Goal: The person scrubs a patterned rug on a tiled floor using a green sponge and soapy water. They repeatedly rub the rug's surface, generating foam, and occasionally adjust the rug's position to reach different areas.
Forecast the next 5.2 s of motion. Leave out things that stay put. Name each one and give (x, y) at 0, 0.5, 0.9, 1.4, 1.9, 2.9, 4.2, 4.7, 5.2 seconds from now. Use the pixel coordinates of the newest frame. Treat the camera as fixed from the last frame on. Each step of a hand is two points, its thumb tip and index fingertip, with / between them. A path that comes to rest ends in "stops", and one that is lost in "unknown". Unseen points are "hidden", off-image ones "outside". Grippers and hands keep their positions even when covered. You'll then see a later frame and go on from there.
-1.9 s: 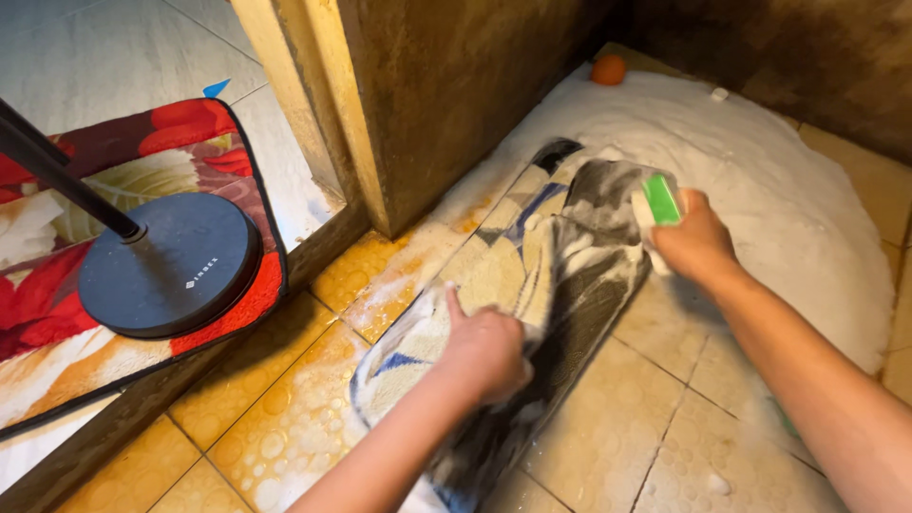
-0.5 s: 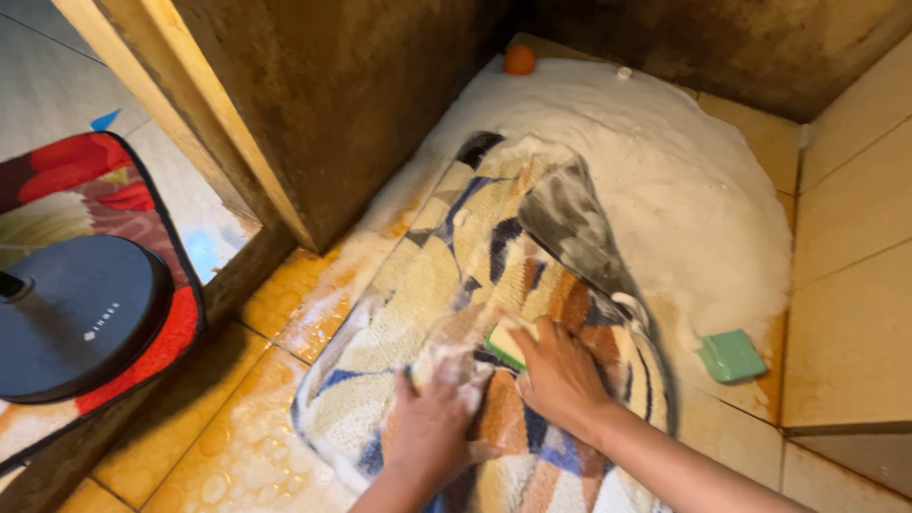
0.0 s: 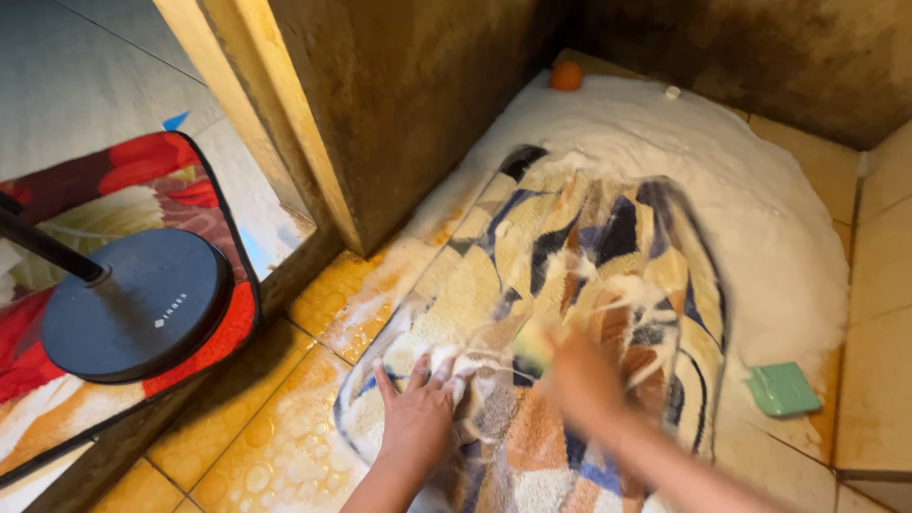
green scrub brush: (533, 349) (589, 278) (506, 422) (502, 490) (603, 304) (620, 448) (437, 400) (391, 439) (379, 419)
left hand: (443, 424)/(456, 373) (427, 413)/(456, 370) (424, 405)/(464, 354) (426, 390)/(463, 346) (496, 429)/(452, 340) (500, 436)/(457, 344) (361, 434)/(354, 384) (344, 412)/(353, 395) (330, 406)/(353, 397)
right hand: (559, 377)/(544, 327) (600, 311)/(602, 263) (509, 447)/(493, 404) (523, 472)/(508, 445) (610, 327)/(612, 281) (646, 463)/(634, 447) (454, 415)/(458, 396) (416, 437)/(396, 418) (414, 415)/(394, 405)

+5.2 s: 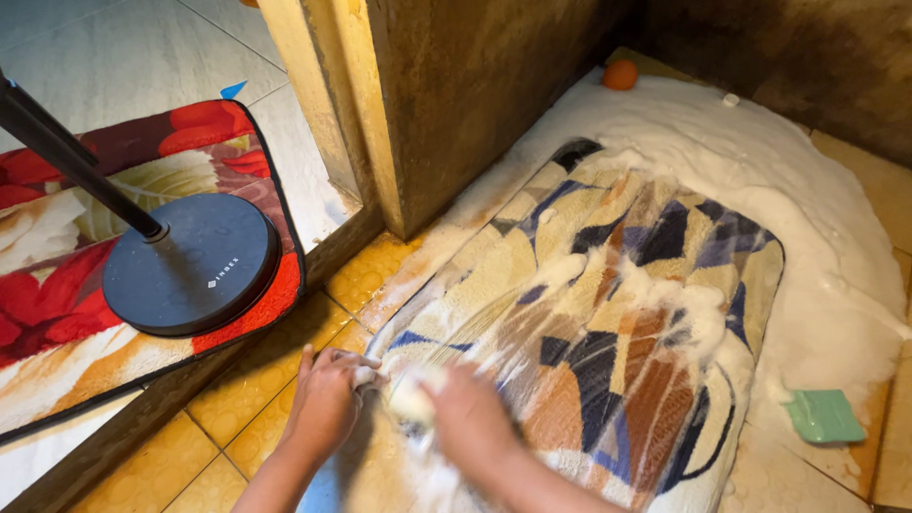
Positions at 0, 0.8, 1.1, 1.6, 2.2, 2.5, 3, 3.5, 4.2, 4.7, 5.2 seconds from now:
green scrub brush: (413, 399) (452, 310) (412, 334) (437, 283) (626, 224) (547, 356) (642, 257) (662, 286) (738, 260) (644, 393) (700, 246)
left hand: (365, 382)/(387, 376) (363, 418)/(386, 399) (372, 425)/(387, 398) (369, 409)/(391, 383) (422, 354)/(403, 332) (459, 298)/(453, 280) (470, 282)/(462, 260) (483, 285)/(488, 265) (483, 303)/(494, 268) (488, 325)/(489, 296) (480, 320)/(490, 295)
right hand: (448, 400)/(428, 388) (479, 327)/(453, 298) (440, 345)/(421, 318) (462, 308)/(448, 272) (621, 257)/(639, 204) (578, 382)/(562, 332) (638, 298)/(643, 242) (668, 320)/(664, 275) (722, 299)/(736, 255) (669, 415)/(655, 377) (723, 270)/(697, 227)

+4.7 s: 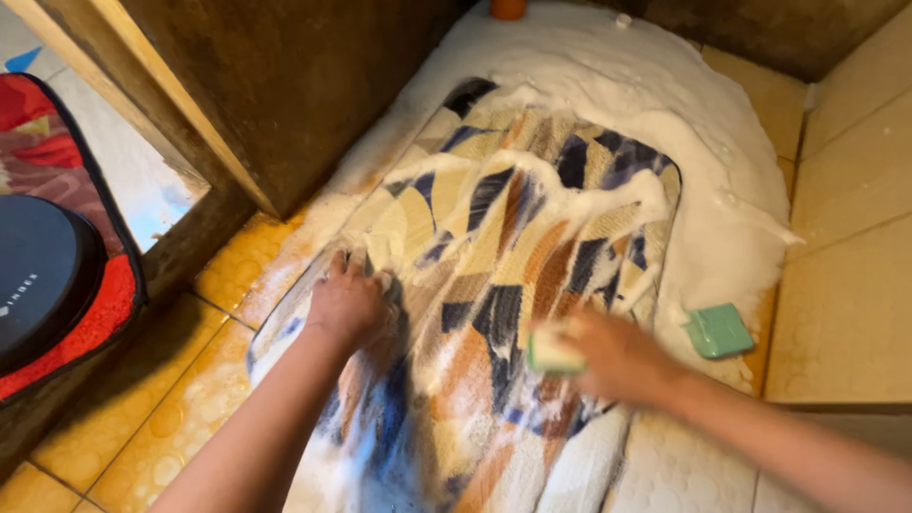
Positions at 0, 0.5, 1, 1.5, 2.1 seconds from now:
geometric patterned rug: (477, 292) (481, 297) (492, 275) (500, 265) (498, 257)
green scrub brush: (556, 352) (603, 190) (449, 298) (535, 132) (485, 125)
left hand: (389, 309)/(389, 276) (381, 304)/(391, 274) (376, 288)/(380, 259) (357, 291)/(358, 256) (370, 319)/(353, 242)
right hand: (580, 370)/(565, 333) (625, 212)/(599, 171) (467, 299)/(450, 255) (529, 165)/(537, 119) (496, 158)/(491, 111)

